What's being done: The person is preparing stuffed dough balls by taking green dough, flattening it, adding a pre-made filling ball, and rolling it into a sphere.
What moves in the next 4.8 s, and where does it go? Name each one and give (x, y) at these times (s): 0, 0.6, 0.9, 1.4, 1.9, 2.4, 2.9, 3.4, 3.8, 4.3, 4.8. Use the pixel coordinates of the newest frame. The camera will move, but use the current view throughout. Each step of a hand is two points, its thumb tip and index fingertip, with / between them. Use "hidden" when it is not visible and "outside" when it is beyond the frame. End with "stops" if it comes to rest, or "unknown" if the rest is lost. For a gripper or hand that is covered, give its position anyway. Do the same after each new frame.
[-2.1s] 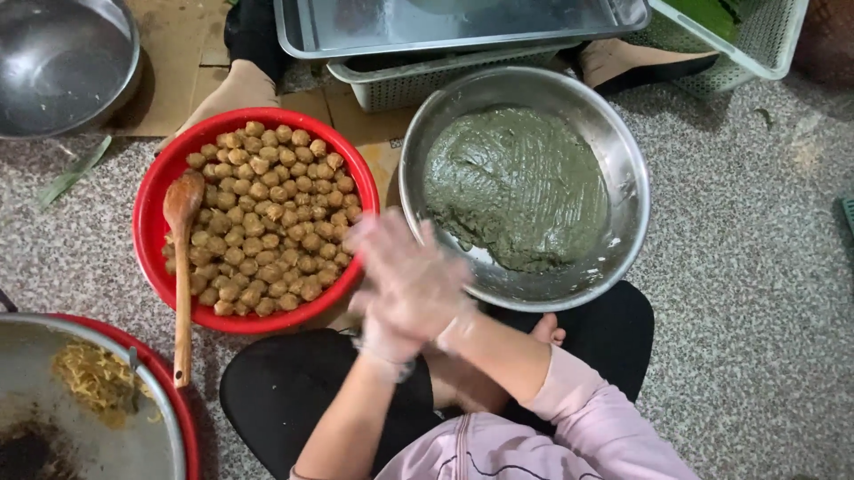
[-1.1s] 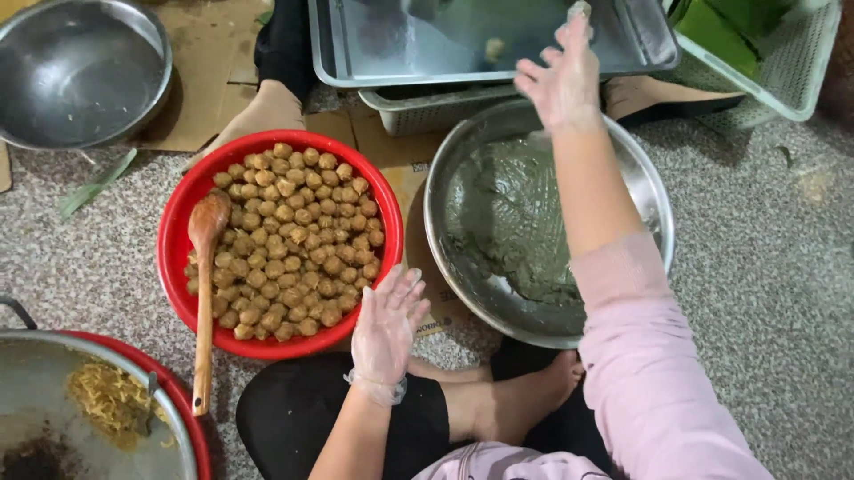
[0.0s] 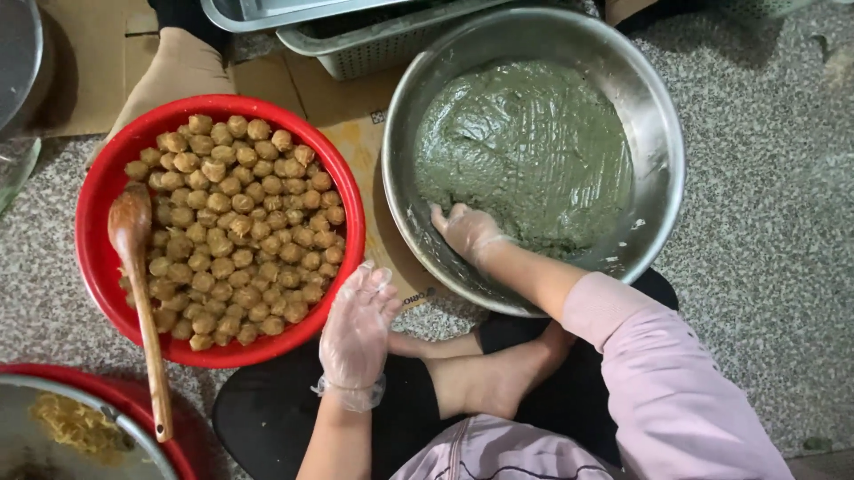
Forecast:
green dough ball: hidden (495, 233) (437, 310) hidden hidden hidden (298, 306) (197, 328) (229, 315) (282, 298) (337, 304)
brown filling ball: hidden hidden hidden hidden hidden hidden hidden hidden (282, 237) (298, 302) hidden
left hand: (349, 288)/(367, 266) (405, 292)/(415, 273) (396, 278)/(440, 266) (361, 274)/(414, 249) (336, 359)/(385, 265) (371, 293)/(386, 266) (259, 324)/(273, 270) (175, 327)/(149, 304) (223, 308)/(219, 289) (279, 303)/(289, 271) (340, 311)/(316, 262)
right hand: (461, 225)/(436, 206) (479, 257)/(478, 231) (422, 347)/(421, 285) (336, 438)/(308, 328) (322, 368)/(315, 270) (386, 300)/(388, 278) (308, 307)/(298, 300) (276, 257)/(291, 237) (270, 254)/(294, 233) (301, 315)/(285, 291) (344, 321)/(318, 295)

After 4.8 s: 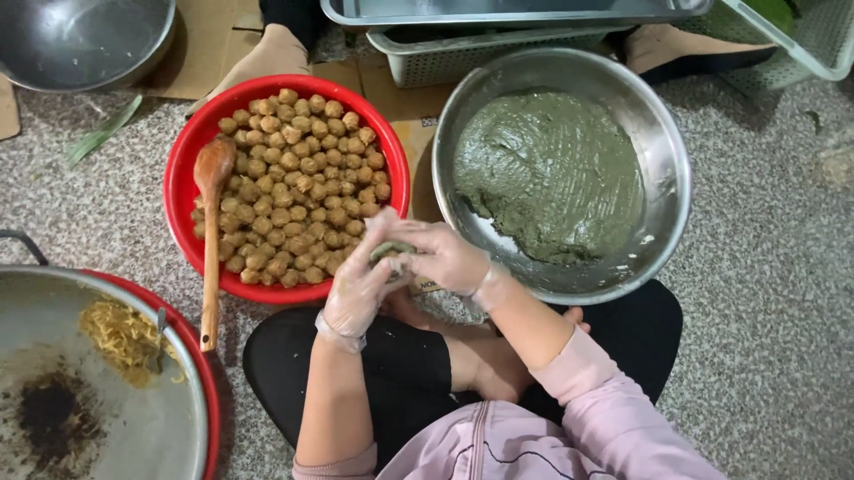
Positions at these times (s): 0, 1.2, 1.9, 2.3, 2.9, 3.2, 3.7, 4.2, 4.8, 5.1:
green dough ball: (391, 252) (419, 261) (433, 264) (440, 271) (439, 279) (441, 296) (447, 285) (442, 276) (447, 276) (444, 267)
left hand: (391, 260)/(376, 218) (426, 274)/(419, 245) (427, 269)/(433, 245) (424, 267)/(434, 250) (431, 278)/(435, 252) (447, 297)/(487, 284) (439, 284)/(441, 281) (434, 269)/(445, 255) (429, 272)/(443, 262) (432, 273)/(436, 258)
right hand: (398, 264)/(380, 236) (436, 273)/(428, 253) (480, 249)/(478, 240) (438, 298)/(443, 239) (444, 275)/(433, 245) (437, 323)/(418, 268) (436, 321)/(440, 244) (451, 284)/(440, 255) (440, 301)/(441, 254) (439, 287)/(438, 254)

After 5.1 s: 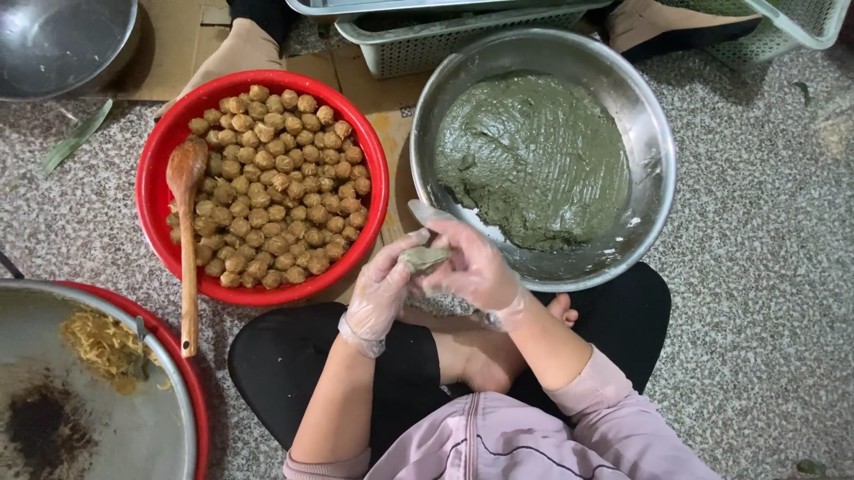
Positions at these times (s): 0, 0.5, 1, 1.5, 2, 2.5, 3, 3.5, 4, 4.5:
green dough ball: (423, 259) (422, 260) (403, 268) (411, 265) (418, 262) (425, 259) (495, 203) outside hidden hidden
left hand: (412, 265)/(416, 250) (425, 272)/(421, 242) (391, 240)/(414, 246) (389, 245)/(418, 238) (381, 242)/(408, 217) (406, 243)/(430, 231) (381, 235)/(419, 229) (398, 240)/(430, 234) (381, 240)/(408, 234) (398, 243)/(416, 237)
right hand: (417, 280)/(415, 246) (425, 266)/(424, 249) (471, 219)/(484, 182) (366, 276)/(370, 192) (369, 332)/(351, 279) (415, 288)/(417, 235) (519, 180)/(482, 191) outside (500, 231)/(489, 193) (490, 225)/(479, 214)

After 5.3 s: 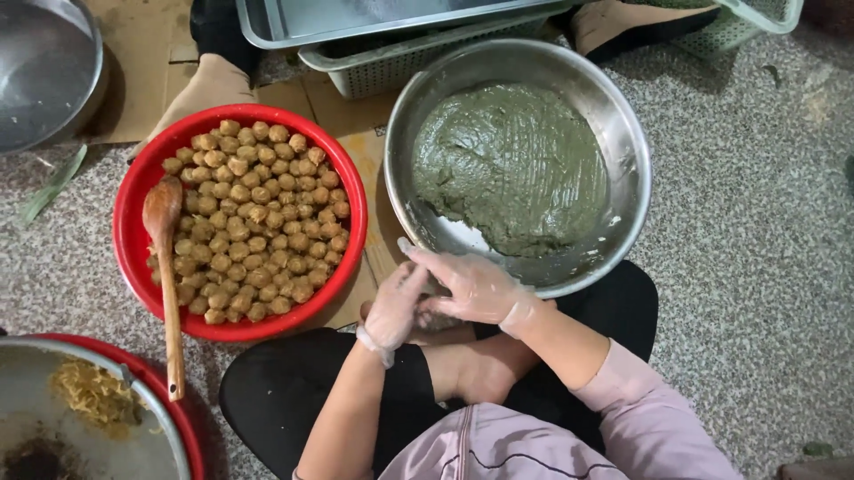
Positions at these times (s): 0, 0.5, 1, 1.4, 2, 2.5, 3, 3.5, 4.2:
green dough ball: hidden (423, 294) (403, 292) (402, 287) (400, 280) (399, 274) (352, 259) (207, 294) (280, 244)
small green dough scrap: hidden hidden (422, 288) (437, 266) (457, 235) (457, 235) (457, 235) (457, 235) hidden
left hand: (423, 267)/(432, 266) (420, 287)/(419, 255) (402, 269)/(405, 243) (413, 270)/(425, 260) (335, 254)/(372, 230) (399, 266)/(406, 255) (326, 260)/(351, 250) (198, 286)/(193, 273) (273, 254)/(282, 230)
right hand: (425, 309)/(414, 260) (420, 319)/(427, 293) (410, 297)/(418, 295) (426, 255)/(447, 199) (351, 404)/(309, 317) (408, 253)/(402, 213) (352, 264)/(350, 238) (283, 230)/(281, 209) (295, 252)/(273, 225)

